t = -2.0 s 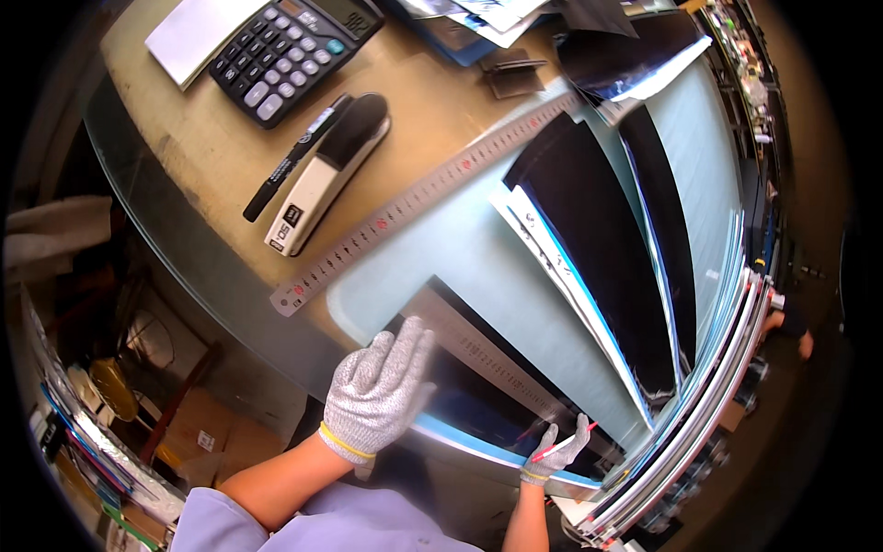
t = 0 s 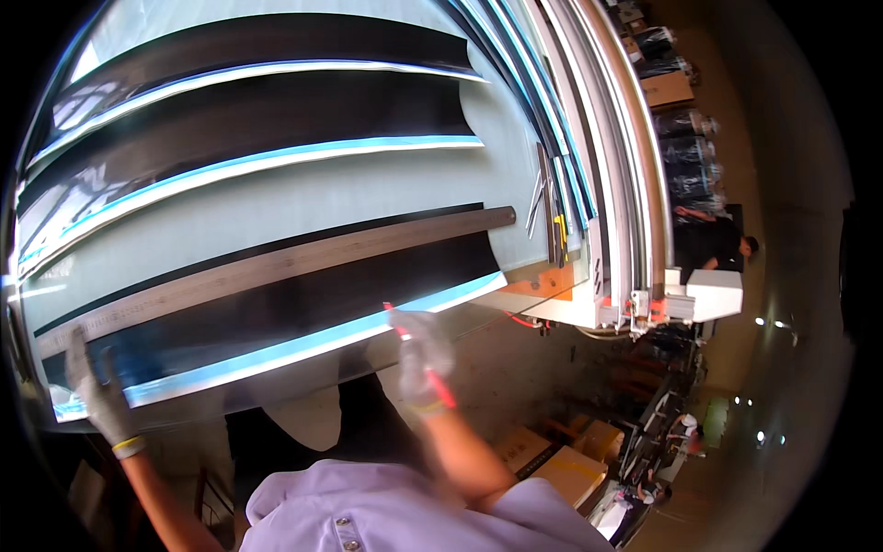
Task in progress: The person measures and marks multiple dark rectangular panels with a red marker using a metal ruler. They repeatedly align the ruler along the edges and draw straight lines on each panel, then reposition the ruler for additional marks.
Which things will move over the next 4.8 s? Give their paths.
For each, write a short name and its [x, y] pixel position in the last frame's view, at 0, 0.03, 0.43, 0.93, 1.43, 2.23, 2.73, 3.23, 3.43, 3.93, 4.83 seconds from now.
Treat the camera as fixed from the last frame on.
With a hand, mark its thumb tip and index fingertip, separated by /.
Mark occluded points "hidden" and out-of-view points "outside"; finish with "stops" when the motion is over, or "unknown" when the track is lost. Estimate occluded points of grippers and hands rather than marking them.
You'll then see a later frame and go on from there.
long steel ruler: [283, 262] [298, 259] [352, 238] [339, 244] [342, 242] [343, 243] [316, 247] [144, 301] [137, 301] [197, 278] [134, 356]
red and white marker pen: [419, 355] [447, 346] [514, 243] [482, 227] [479, 228] [480, 228] [487, 210] [250, 301] [258, 295] [236, 282] [273, 329]
left hand: [99, 353]/[78, 323] [126, 348]/[104, 314] [389, 294]/[379, 247] [386, 297]/[375, 254] [387, 298]/[375, 256] [385, 299]/[374, 255] [391, 289]/[379, 246] [53, 342]/[47, 338] [51, 337]/[52, 342] [37, 325]/[44, 326] [107, 392]/[80, 377]
right hand: [400, 337]/[395, 312] [424, 325]/[419, 304] [491, 233]/[494, 226] [451, 220]/[457, 216] [448, 220]/[456, 215] [449, 219]/[457, 216] [464, 196]/[454, 187] [232, 312]/[233, 278] [244, 305]/[239, 270] [228, 295]/[223, 257] [274, 341]/[243, 310]

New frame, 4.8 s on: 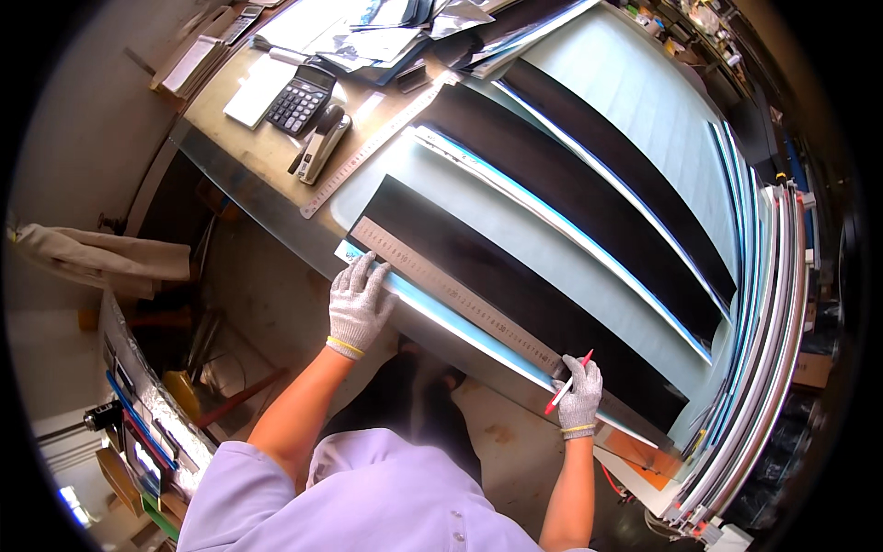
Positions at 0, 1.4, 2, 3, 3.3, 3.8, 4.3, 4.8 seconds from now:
long steel ruler: [490, 319] [514, 330] [562, 357] [471, 298] [480, 301] [490, 308] [489, 310] [469, 299]
red and white marker pen: [568, 382] [569, 380] [564, 375] [454, 310] [440, 294] [445, 300] [443, 299] [434, 295]
left hand: [391, 295]/[384, 262] [372, 286]/[373, 243] [361, 271]/[359, 234] [393, 302]/[390, 262] [397, 302]/[397, 267] [398, 299]/[398, 269] [402, 301]/[393, 267] [397, 301]/[383, 258]
right hand: [554, 387]/[566, 358] [557, 374]/[576, 356] [551, 364]/[579, 352] [441, 298]/[452, 279] [429, 285]/[433, 264] [435, 291]/[439, 270] [433, 290]/[437, 269] [423, 283]/[428, 264]

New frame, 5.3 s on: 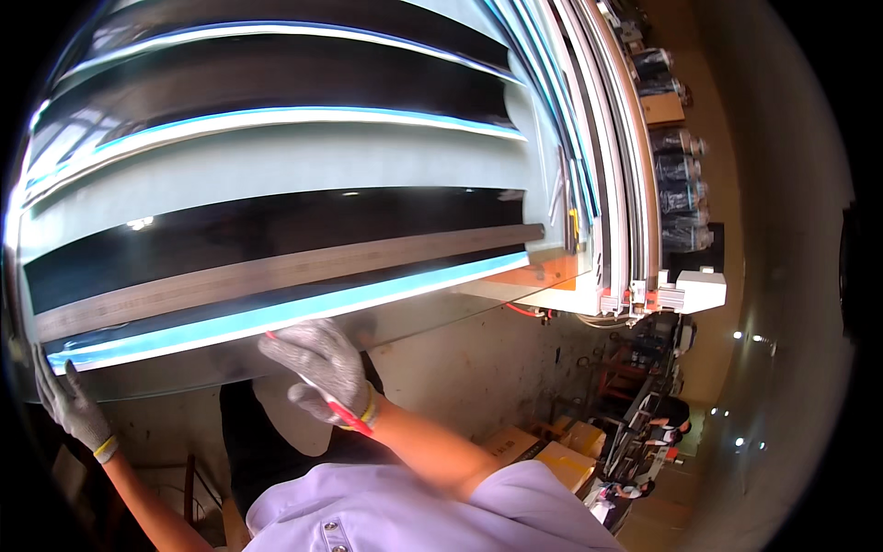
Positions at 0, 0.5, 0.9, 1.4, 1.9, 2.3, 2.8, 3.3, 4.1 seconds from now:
long steel ruler: [276, 270] [424, 250] [405, 255] [383, 263] [363, 270] [350, 271] [373, 241] [338, 161] [228, 180]
red and white marker pen: [320, 385] [538, 293] [521, 267] [520, 272] [520, 271] [531, 258] [485, 234] [477, 157] [521, 258]
left hand: [67, 357]/[47, 337] [441, 301]/[445, 260] [433, 298]/[430, 261] [431, 300]/[428, 266] [431, 299]/[425, 267] [426, 298]/[426, 265] [422, 286]/[413, 268] [418, 283]/[409, 237] [347, 239]/[337, 205]
right hand: [281, 392]/[270, 340] [513, 278]/[518, 272] [496, 258]/[503, 254] [493, 264]/[500, 259] [493, 262]/[501, 259] [507, 249]/[511, 242] [475, 235]/[483, 215] [466, 158]/[478, 141] [509, 249]/[524, 242]

